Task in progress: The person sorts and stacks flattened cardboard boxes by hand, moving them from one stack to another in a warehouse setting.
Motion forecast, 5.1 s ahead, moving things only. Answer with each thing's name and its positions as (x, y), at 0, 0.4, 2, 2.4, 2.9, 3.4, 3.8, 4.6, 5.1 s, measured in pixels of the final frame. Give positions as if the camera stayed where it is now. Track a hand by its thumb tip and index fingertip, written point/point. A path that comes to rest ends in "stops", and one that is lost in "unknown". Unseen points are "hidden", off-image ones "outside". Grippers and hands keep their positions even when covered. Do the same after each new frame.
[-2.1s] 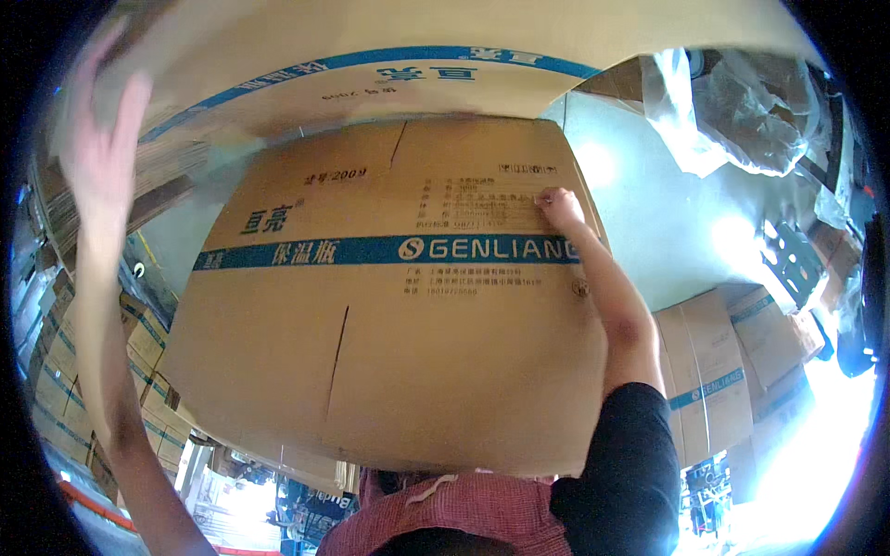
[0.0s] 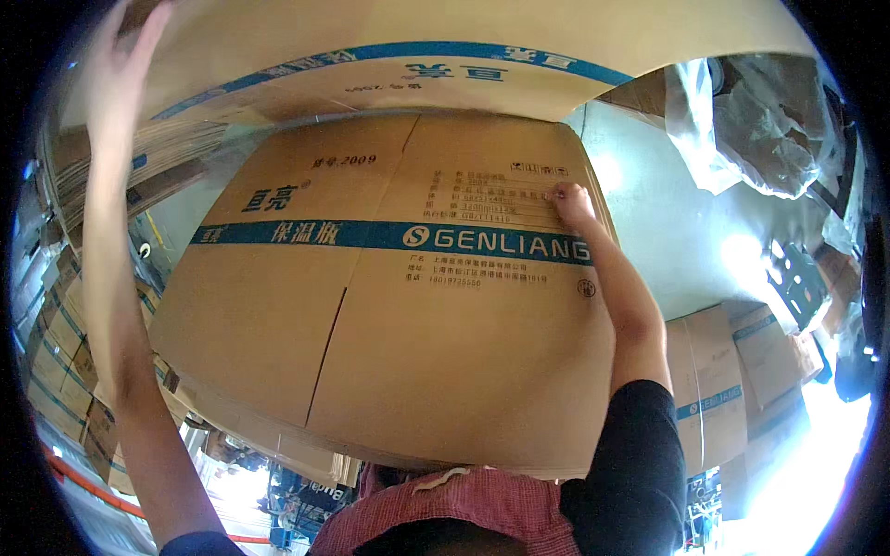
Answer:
strapped bundle of flattened boxes: (160, 167) (160, 167) (160, 167) (160, 167) (160, 167) (160, 167) (160, 167) (66, 160) (53, 184)
stack of flattened printed boxes: (389, 292) (389, 292) (389, 292) (389, 292) (238, 302) (147, 234) stops
flattened printed cardboard box: (403, 56) (395, 246) hidden hidden hidden hidden hidden hidden hidden
flattened printed cardboard box: hidden hidden (370, 194) (264, 201) stops
left hand: (161, 47)/(144, 26) (264, 380)/(244, 334) (273, 356)/(267, 348) (336, 414)/(322, 391) (292, 370)/(248, 343) (161, 312)/(139, 290) (129, 294)/(121, 279) (81, 237)/(81, 226) (70, 231)/(70, 223)
right hand: (561, 192)/(566, 190) (683, 225)/(678, 224) (733, 236)/(728, 229) (733, 209)/(721, 206) (447, 283)/(459, 286) (262, 242)/(279, 242) (119, 188)/(133, 184) (85, 131)/(86, 133) (67, 142)/(69, 140)

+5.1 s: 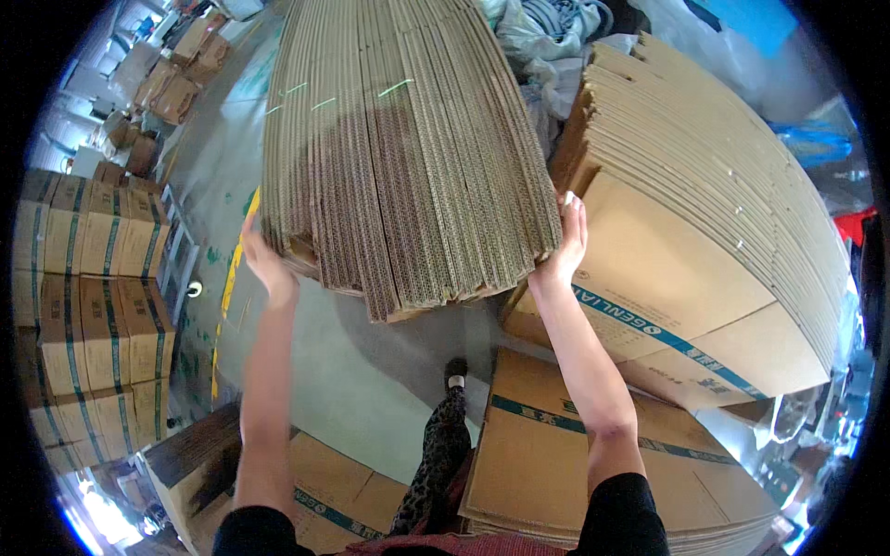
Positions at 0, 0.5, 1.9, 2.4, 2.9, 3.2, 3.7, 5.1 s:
strapped bundle of flattened boxes: (403, 146) (418, 146) (420, 138) (382, 149) (366, 149) (404, 144) (408, 176) (408, 176)
left hand: (255, 230)/(255, 213) (378, 270)/(336, 237) (393, 295)/(352, 256) (329, 289)/(321, 254) (308, 275)/(295, 248) (363, 261)/(343, 237) (559, 547)/(578, 517) (684, 505)/(685, 490)
right hand: (577, 198)/(562, 188) (568, 220)/(552, 222) (566, 215)/(555, 213) (499, 237)/(492, 230) (498, 236)/(487, 231) (541, 238)/(534, 223) (589, 252)/(570, 248) (742, 530)/(742, 527)

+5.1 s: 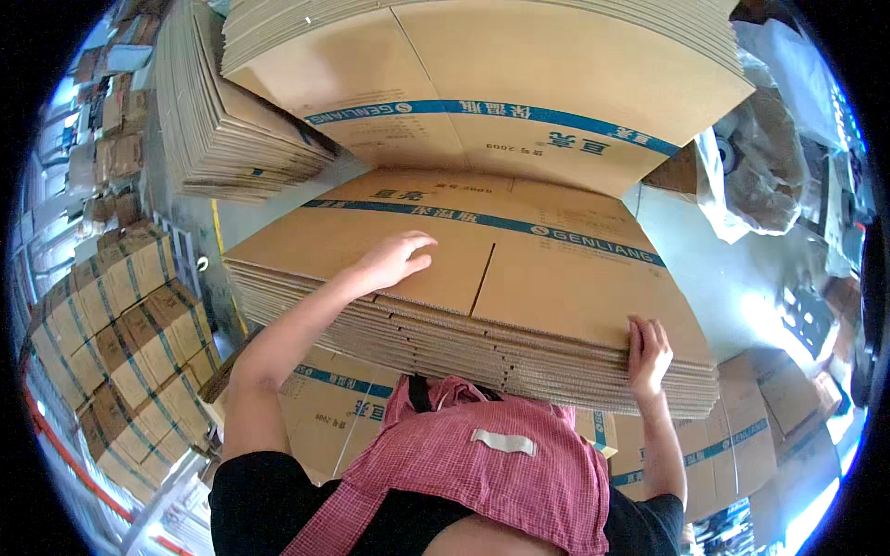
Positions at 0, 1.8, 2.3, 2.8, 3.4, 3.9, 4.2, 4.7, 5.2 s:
stack of flattened printed boxes: (480, 285) (480, 285) (480, 285) (480, 285) (489, 303) (455, 282) (453, 280) (465, 263) (484, 296)
right hand: (637, 325)/(637, 320) (632, 252)/(634, 252) (694, 240)/(690, 238) (609, 234)/(612, 234) (653, 214)/(650, 216) (647, 236)/(646, 240) (617, 228)/(617, 233) (578, 209)/(578, 217) (563, 222)/(563, 229)

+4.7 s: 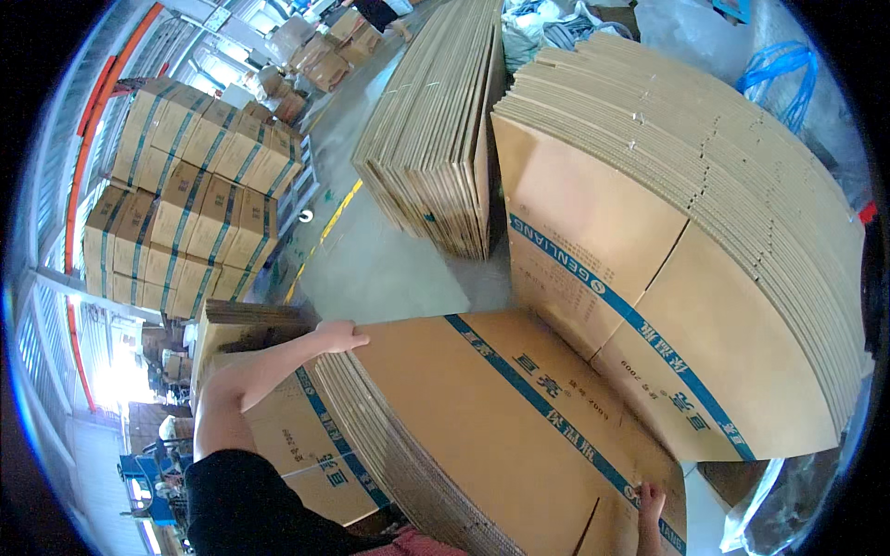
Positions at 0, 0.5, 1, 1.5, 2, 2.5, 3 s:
stack of flattened printed boxes: (515, 438) (504, 470) stops
flattened printed cardboard box: (640, 299) (640, 299) (640, 299) (661, 324) (710, 396) (639, 505) (695, 504)
left hand: (366, 336)/(349, 333) (483, 169)/(485, 175) (477, 97)/(489, 100) (554, 113)/(545, 102) (741, 297)/(767, 253) (541, 473)/(571, 463) (657, 453)/(692, 440)
right hand: (644, 479)/(639, 485) (628, 488)/(623, 492) (606, 495)/(601, 499) (611, 499)/(608, 503) (680, 541)/(678, 538) outside/(734, 555) (682, 538)/(680, 538)

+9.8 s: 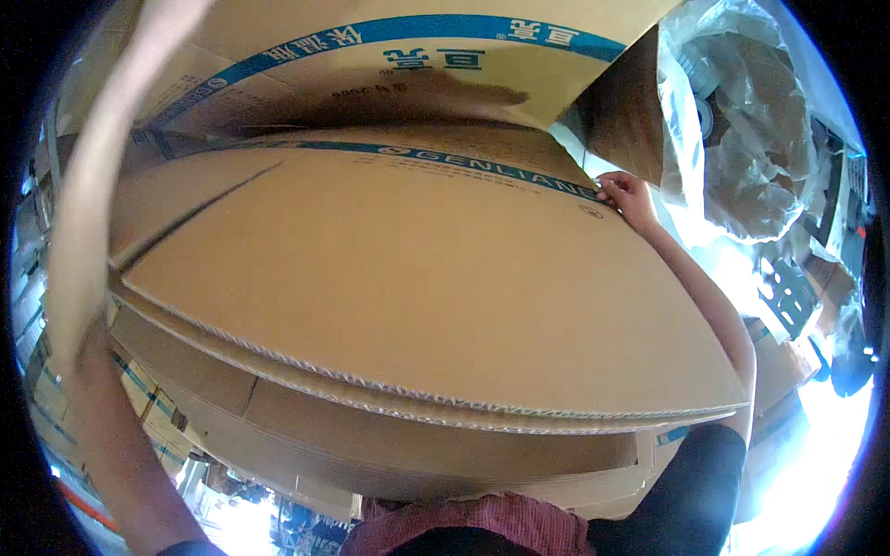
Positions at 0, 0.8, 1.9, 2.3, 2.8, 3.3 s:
stack of flattened printed boxes: (389, 438) (339, 330) (362, 312) (399, 285) stops
batch of flattened printed boxes: hidden (355, 37) (355, 37) (355, 37) (388, 7) (367, 32)
left hand: outside (199, 292)/(191, 284) (157, 336)/(167, 333) (131, 208)/(110, 191) unknown
right hand: (603, 177)/(596, 176) (588, 214)/(590, 213) (642, 255)/(643, 251) (622, 199)/(624, 188) unknown

